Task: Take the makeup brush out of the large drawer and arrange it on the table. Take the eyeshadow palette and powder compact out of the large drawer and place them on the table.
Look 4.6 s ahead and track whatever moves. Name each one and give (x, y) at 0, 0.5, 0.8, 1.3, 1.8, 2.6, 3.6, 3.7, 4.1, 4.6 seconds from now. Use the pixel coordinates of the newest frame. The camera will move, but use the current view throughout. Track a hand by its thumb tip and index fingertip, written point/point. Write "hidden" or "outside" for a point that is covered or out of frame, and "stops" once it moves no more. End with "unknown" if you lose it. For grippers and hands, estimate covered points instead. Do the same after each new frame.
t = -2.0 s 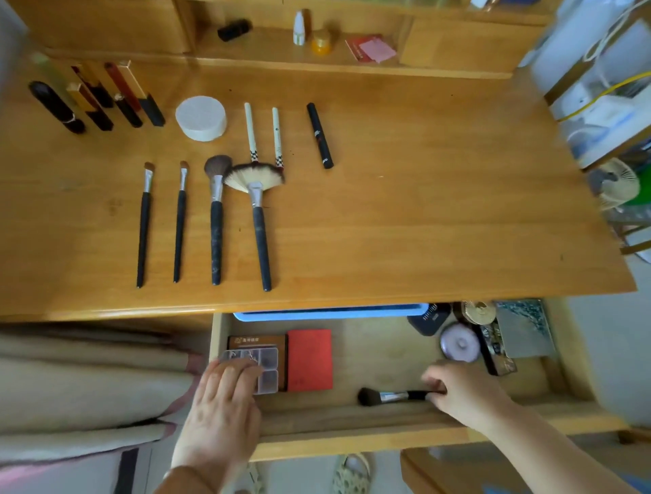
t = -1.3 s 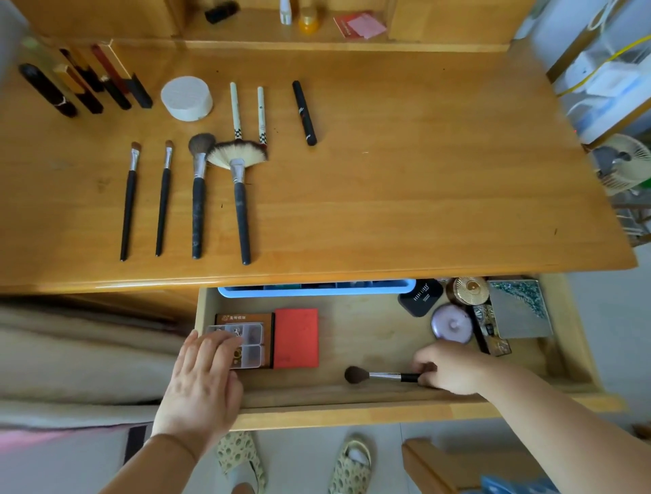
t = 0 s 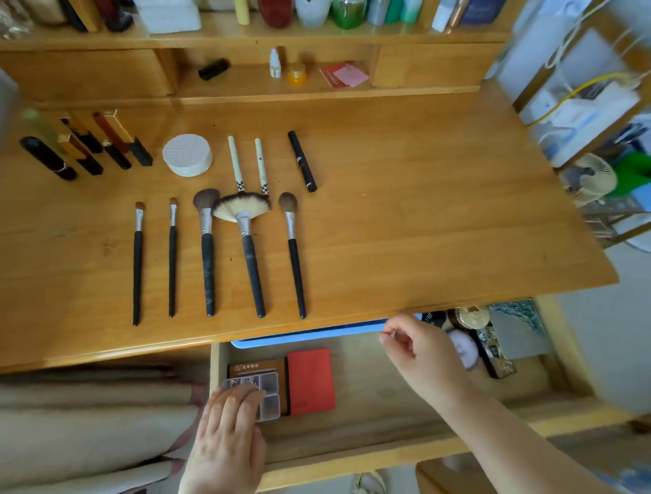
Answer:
square silver glitter palette: (521, 328) (521, 328) (521, 328) (521, 328) (521, 328) (524, 346) (353, 231) stops
round lilac compact: (464, 349) (464, 349) (464, 349) (464, 349) (464, 349) (464, 349) (464, 349) (464, 349) (464, 349) (467, 366)
left hand: (251, 434)/(262, 395) (387, 473)/(369, 450) (406, 465)/(391, 410) (374, 458)/(367, 421) outside/(379, 457) (360, 440)/(364, 443) (360, 487)/(357, 465) (362, 483)/(359, 463) (354, 443)/(352, 443) (361, 443)/(355, 443)
right hand: (383, 338)/(385, 341) (508, 411)/(509, 418) (507, 440)/(496, 397) (516, 432)/(498, 399) (522, 460)/(499, 414) (544, 379)/(511, 308) (372, 265)/(344, 194) (368, 265)/(342, 194) (473, 296)/(475, 291) (488, 381)/(461, 345)

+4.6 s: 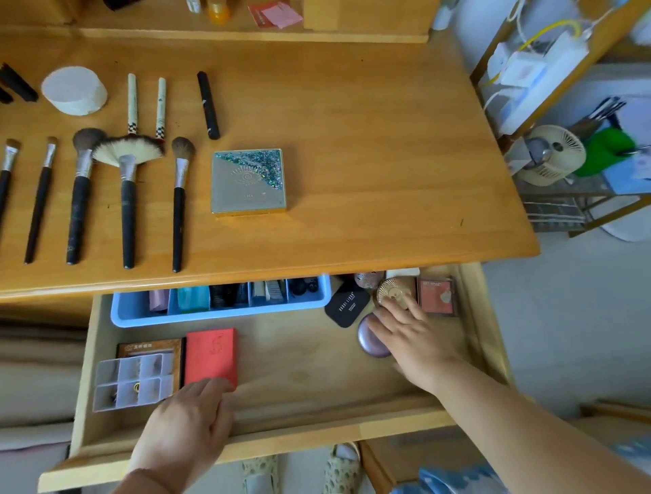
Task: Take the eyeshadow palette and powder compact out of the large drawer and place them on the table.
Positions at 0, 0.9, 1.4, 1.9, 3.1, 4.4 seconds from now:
round lilac compact: (375, 335) (293, 240) (256, 239) stops
patterned rectangular makeup case: (412, 332) (412, 332) (412, 332) (414, 332) (315, 209) (317, 214)
square pink blush compact: (436, 296) (436, 296) (436, 296) (436, 296) (436, 296) (427, 309)
right hand: (394, 351)/(373, 314) (278, 269)/(288, 211) (264, 265)/(283, 235) (404, 341)/(428, 329) (299, 221)/(324, 184) (414, 339)/(415, 270)

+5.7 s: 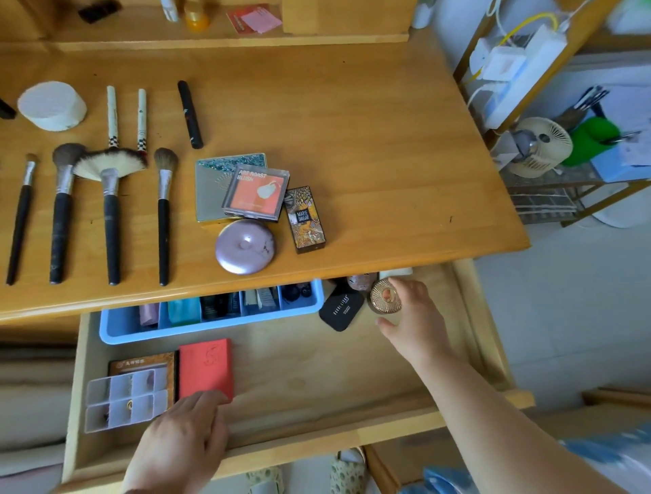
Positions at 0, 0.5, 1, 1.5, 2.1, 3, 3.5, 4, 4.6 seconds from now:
amber cream jar: (386, 299) (396, 322) (350, 186) (345, 175) stops
gold ribbed jar lid: (387, 296) (400, 318) (354, 179) (347, 162) stops
black eyeshadow palette: (341, 307) (341, 307) (341, 307) (341, 307) (339, 308) (400, 290) (391, 211) stops
right hand: (377, 316)/(389, 277) (383, 335)/(394, 298) (336, 195)/(350, 149) (348, 199)/(378, 159) (332, 326)/(339, 284) (388, 319)/(397, 265) (378, 237)/(395, 190) (358, 320)/(343, 297) (344, 318)/(329, 278)

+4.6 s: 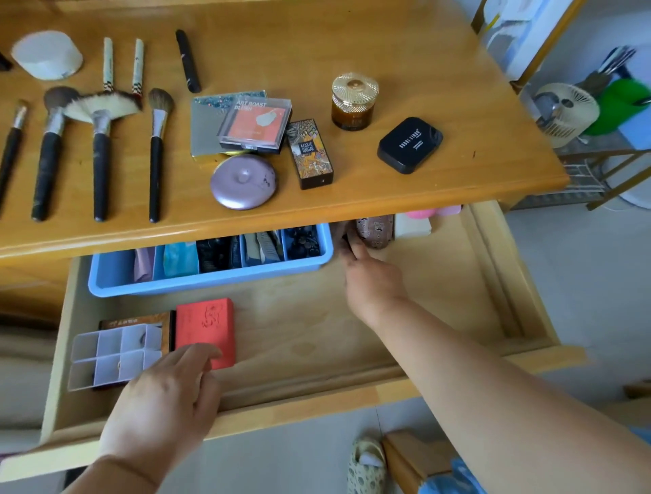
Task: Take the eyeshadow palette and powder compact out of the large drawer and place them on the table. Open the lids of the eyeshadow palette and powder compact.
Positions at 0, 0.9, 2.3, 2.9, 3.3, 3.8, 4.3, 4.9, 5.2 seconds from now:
large wooden drawer: (295, 326) (295, 326) hidden (308, 309) (308, 309) hidden hidden hidden hidden
black eyeshadow palette: (410, 145) (410, 145) (410, 145) (410, 145) (413, 146) outside outside outside (286, 4)
small gel eyeliner pot: (348, 242) (383, 169) (369, 172) stops
small round black lid: (348, 239) (384, 162) (369, 167) stops
left hand: (209, 374)/(218, 365) (221, 386)/(221, 375) unknown
right hand: (357, 278)/(340, 236) (371, 184)/(381, 154) unknown

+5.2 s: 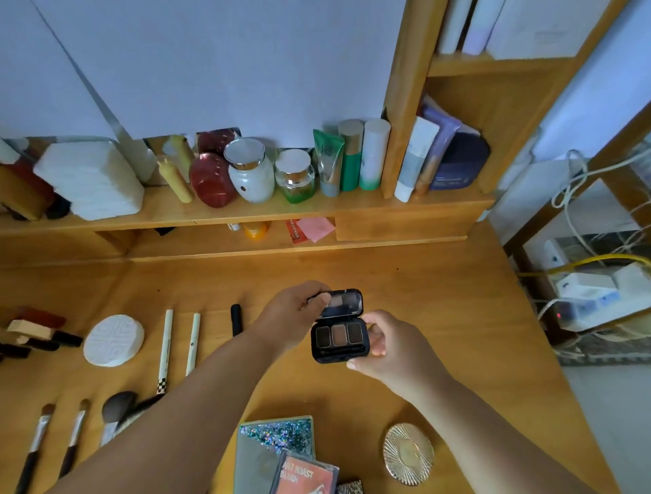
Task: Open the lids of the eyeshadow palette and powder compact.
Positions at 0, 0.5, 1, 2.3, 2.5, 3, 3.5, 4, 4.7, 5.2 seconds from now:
small gel eyeliner pot: outside outside outside (389, 445) (361, 414) (367, 368) (394, 359) (392, 330) (381, 309) (381, 309)
small round black lid: outside outside outside (385, 434) (353, 405) (356, 361) (382, 357) (359, 370) (378, 355) (383, 343)
left hand: (327, 294)/(335, 304) (324, 294)/(333, 299) (310, 362)/(317, 341) (383, 464)/(401, 409) (352, 426)/(369, 399) (361, 377)/(371, 326) (396, 378)/(408, 336) (368, 383)/(372, 354) (372, 382)/(382, 337) (393, 366)/(393, 351)
right hand: (346, 362)/(354, 318) (338, 352)/(350, 314) (398, 377)/(395, 359) (385, 493)/(362, 446) (348, 447)/(335, 419) (347, 390)/(355, 362) (376, 384)/(387, 353) (384, 344)/(388, 316) (396, 330)/(401, 300) (429, 374)/(413, 351)

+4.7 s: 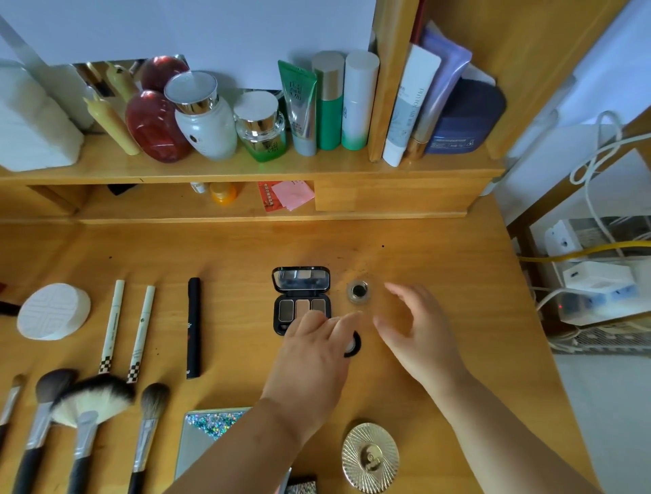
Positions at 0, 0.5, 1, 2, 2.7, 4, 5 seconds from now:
square pink blush compact: outside outside outside hidden hidden (258, 485) outside
amber cream jar: (369, 459) (369, 459) (395, 452) (456, 414) (477, 355) (451, 304) (451, 304)
gold ribbed jar lid: (370, 457) (370, 457) (382, 446) (451, 406) (410, 325) (404, 304) (404, 304)
small round black lid: (351, 343) (354, 328) stops
left hand: (341, 372)/(356, 324) (363, 360)/(365, 343) outside/(404, 420) (476, 467)/(505, 365) (458, 355)/(416, 314) (323, 488)/(326, 430) outside
right hand: (374, 317)/(383, 282) (406, 368)/(391, 341) outside/(399, 415) (432, 439)/(437, 386) (447, 380)/(467, 332) (415, 422)/(418, 387) outside

